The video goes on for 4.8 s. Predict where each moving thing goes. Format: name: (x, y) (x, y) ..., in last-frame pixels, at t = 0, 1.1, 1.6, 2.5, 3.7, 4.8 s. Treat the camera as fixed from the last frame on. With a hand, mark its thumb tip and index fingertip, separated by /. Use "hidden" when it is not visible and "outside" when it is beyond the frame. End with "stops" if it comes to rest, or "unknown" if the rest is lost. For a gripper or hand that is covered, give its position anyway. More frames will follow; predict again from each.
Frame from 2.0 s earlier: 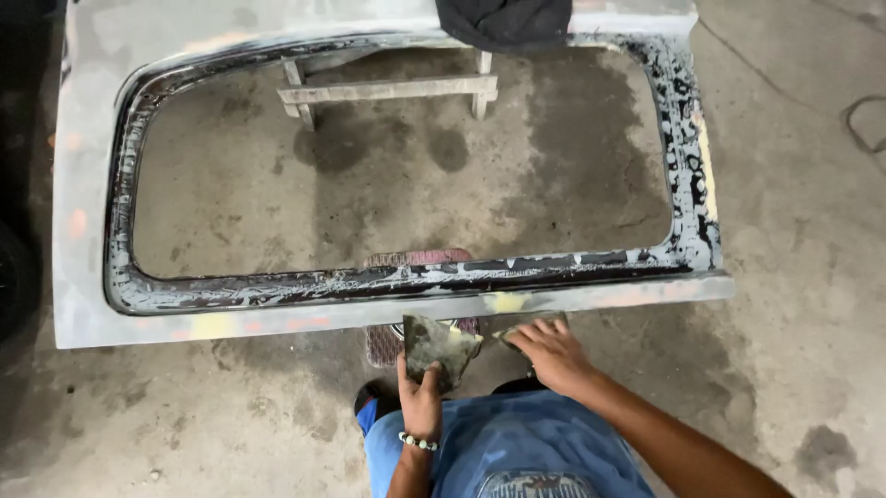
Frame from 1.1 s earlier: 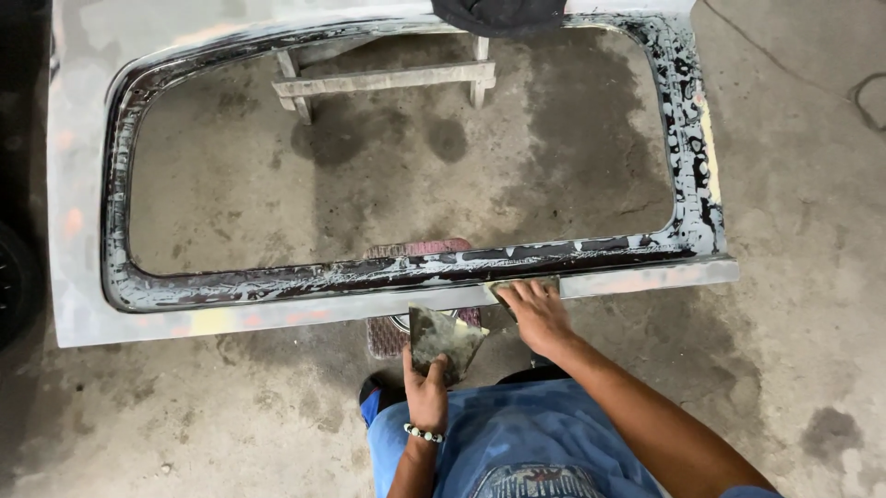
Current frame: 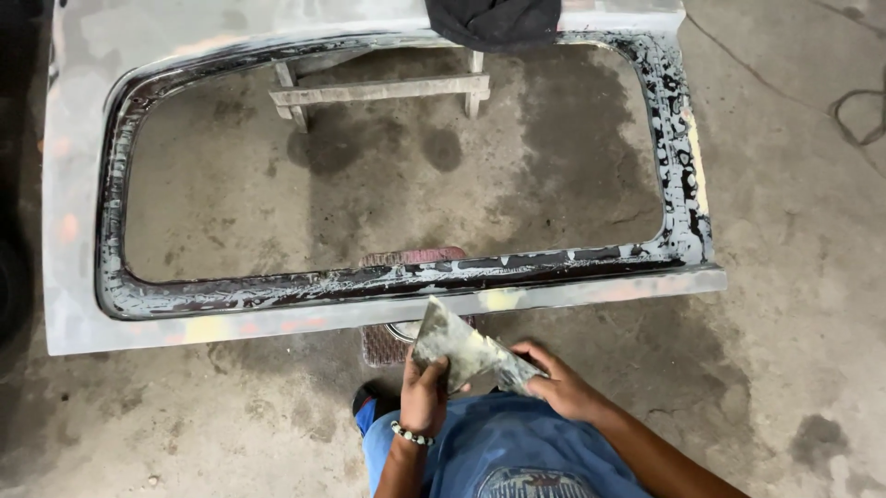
metal putty spreader: (451, 343) (447, 343) (442, 341) (425, 319) (422, 362) (424, 349)
metal putty spreader: (512, 368) (547, 307) (524, 317) (500, 337) (516, 305) (485, 310)
left hand: (442, 361)/(434, 337) (435, 356)/(431, 337) (429, 354)/(425, 335) (420, 336)/(403, 321) (418, 381)/(399, 362) (422, 369)/(401, 354)
right hand: (529, 386)/(509, 356) (552, 289)/(556, 288) (533, 301)/(538, 301) (515, 335)/(506, 333) (520, 287)/(525, 274) (500, 302)/(489, 290)

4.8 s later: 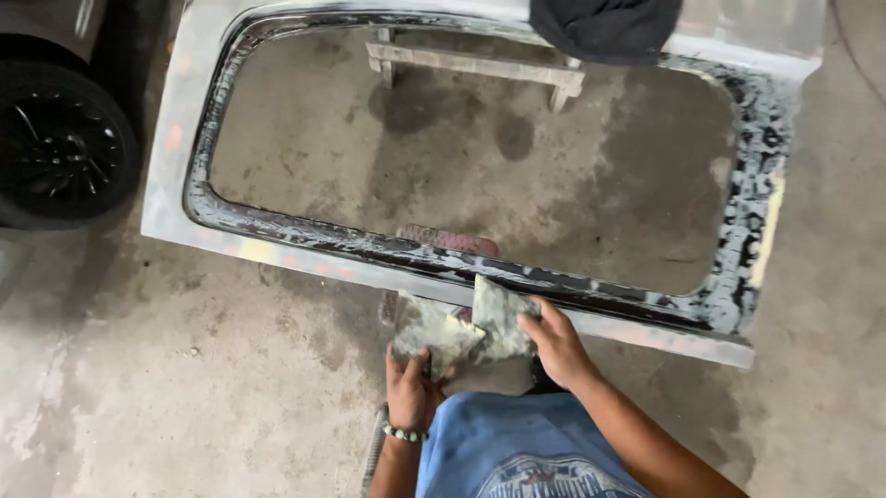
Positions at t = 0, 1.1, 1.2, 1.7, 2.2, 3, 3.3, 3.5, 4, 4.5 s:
metal putty spreader: (432, 335) (633, 341) (664, 341) (831, 369) (792, 453) outside outside (797, 341) (830, 314) (848, 291)
metal putty spreader: (503, 318) (720, 363) (723, 354) (805, 343) outside outside outside outside (879, 259) (813, 193)
left hand: (423, 352)/(410, 331) (635, 360)/(623, 330) (668, 359)/(650, 327) (839, 385)/(825, 356) (780, 493)/(763, 459) outside outside (805, 371)/(805, 368) (850, 328)/(809, 323) (862, 297)/(830, 290)
right hand: (518, 317)/(514, 300) (740, 350)/(726, 325) (745, 345)/(728, 321) (817, 327)/(785, 305) outside outside outside/(870, 309) outside (875, 239)/(841, 241) (823, 203)/(794, 205)

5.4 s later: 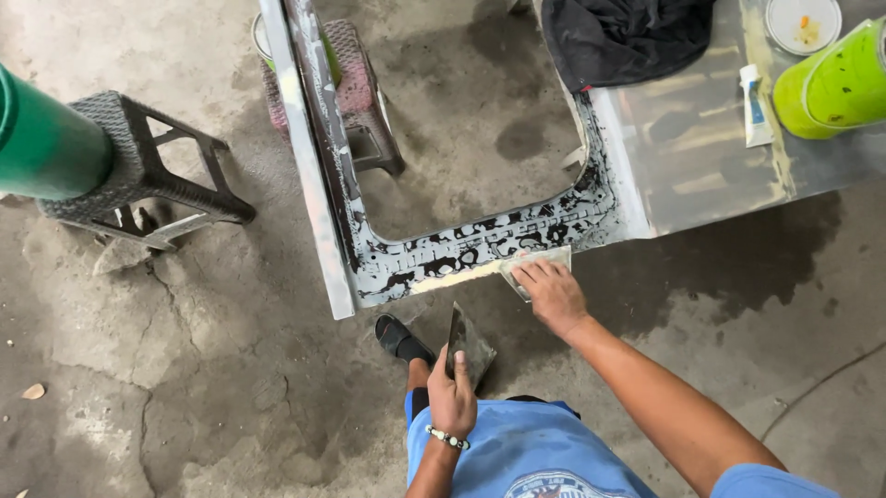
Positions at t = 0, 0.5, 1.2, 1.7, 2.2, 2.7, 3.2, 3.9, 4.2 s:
metal putty spreader: (536, 270) (534, 268) (538, 270) (541, 269) (538, 273) (537, 270) (527, 298) (510, 352) (506, 290)
left hand: (459, 351)/(462, 340) (459, 353)/(460, 342) (453, 354)/(457, 346) (447, 352)/(450, 343) (450, 353)/(452, 343) (450, 345)/(449, 339) (442, 338)/(440, 329) (462, 347)/(458, 333) (466, 357)/(458, 346)
right hand: (531, 286)/(515, 269) (527, 284)/(513, 264) (532, 287)/(518, 270) (533, 288)/(519, 271) (533, 291)/(517, 273) (533, 290)/(517, 274) (533, 306)/(523, 287) (515, 344)/(512, 327) (516, 298)/(512, 274)

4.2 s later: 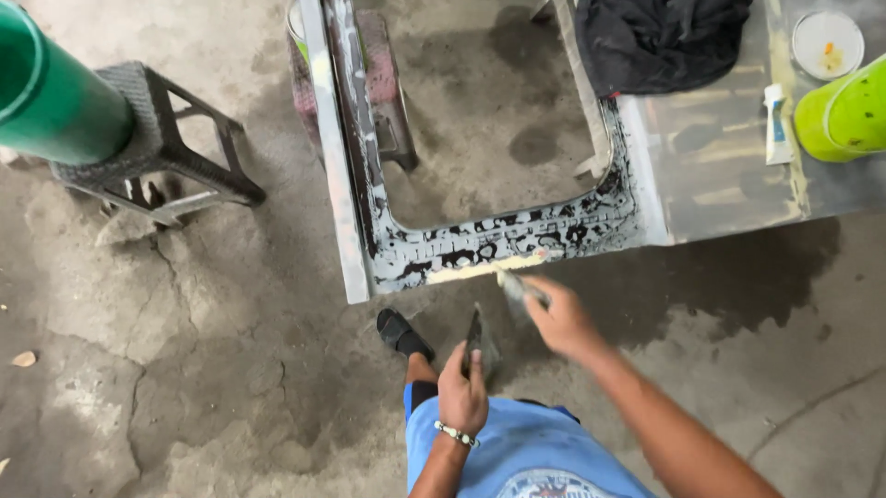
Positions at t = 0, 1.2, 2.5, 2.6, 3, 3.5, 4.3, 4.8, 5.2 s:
metal putty spreader: (478, 344) (456, 347) (443, 344) (443, 343) (442, 340) (437, 332) (416, 312) (440, 313) (460, 320)
metal putty spreader: (519, 290) (541, 275) (514, 277) (517, 278) (508, 284) (498, 282) (520, 284) (535, 274) (537, 268)
left hand: (475, 353)/(467, 341) (446, 351)/(448, 343) (428, 343)/(433, 336) (427, 344)/(432, 334) (426, 340)/(431, 331) (422, 329)/(432, 324) (399, 306)/(409, 301) (421, 306)/(428, 302) (441, 315)/(450, 313)
right hand: (528, 299)/(526, 275) (533, 294)/(516, 274) (511, 301)/(497, 284) (506, 301)/(496, 286) (502, 305)/(491, 292) (494, 308)/(482, 296) (508, 309)/(498, 294) (527, 298)/(516, 282) (533, 292)/(522, 277)

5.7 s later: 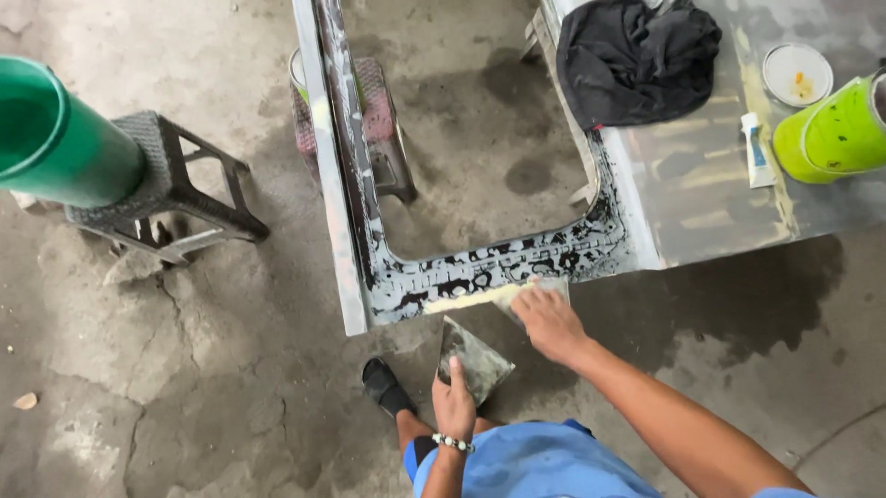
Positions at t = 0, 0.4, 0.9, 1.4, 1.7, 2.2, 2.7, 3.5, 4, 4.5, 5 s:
metal putty spreader: (534, 296) (536, 293) (559, 294) (558, 294) (574, 287) (540, 312) (541, 398) (541, 392) (521, 378) (555, 291) (570, 290)
left hand: (453, 360)/(457, 353) (452, 357)/(457, 351) (457, 357)/(460, 350) (457, 356)/(461, 349) (454, 358)/(464, 358) (453, 356)/(465, 350) (447, 354)/(458, 347) (456, 346)/(473, 339) (455, 358)/(461, 359) (472, 368)/(473, 361) (469, 365)/(472, 362)
right hand: (529, 315)/(517, 302) (533, 312)/(520, 300) (556, 314)/(545, 297) (562, 307)/(547, 296) (571, 306)/(561, 296) (554, 331)/(542, 314) (548, 391)/(547, 381) (536, 356)/(528, 349) (524, 359)/(519, 344) (566, 307)/(556, 288) (559, 320)/(544, 290)

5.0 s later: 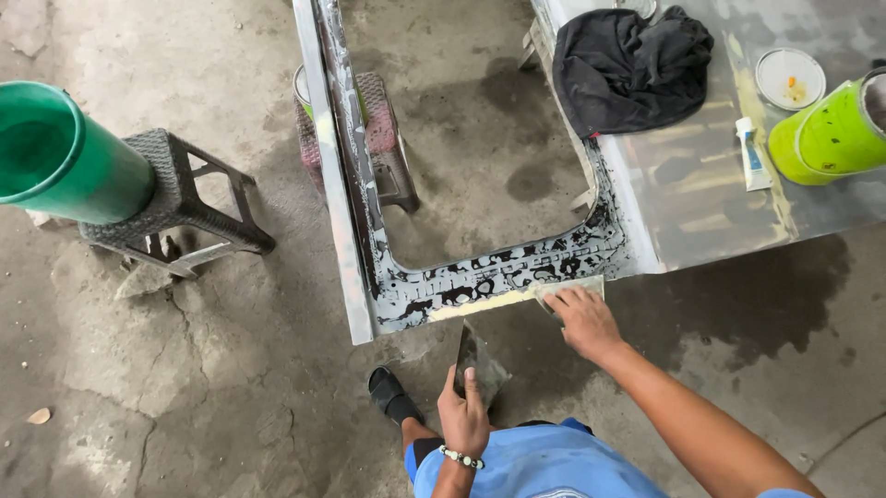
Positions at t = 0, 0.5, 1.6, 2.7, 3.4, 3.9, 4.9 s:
metal putty spreader: (570, 295) (572, 308) (562, 291) (558, 296) (562, 298) (564, 296) (553, 314)
right hand: (560, 325)/(545, 295) (566, 321)/(551, 309) (554, 314)/(538, 303) (552, 317)/(538, 304) (557, 318)/(544, 304) (557, 313)/(544, 302) (551, 336)/(540, 321)

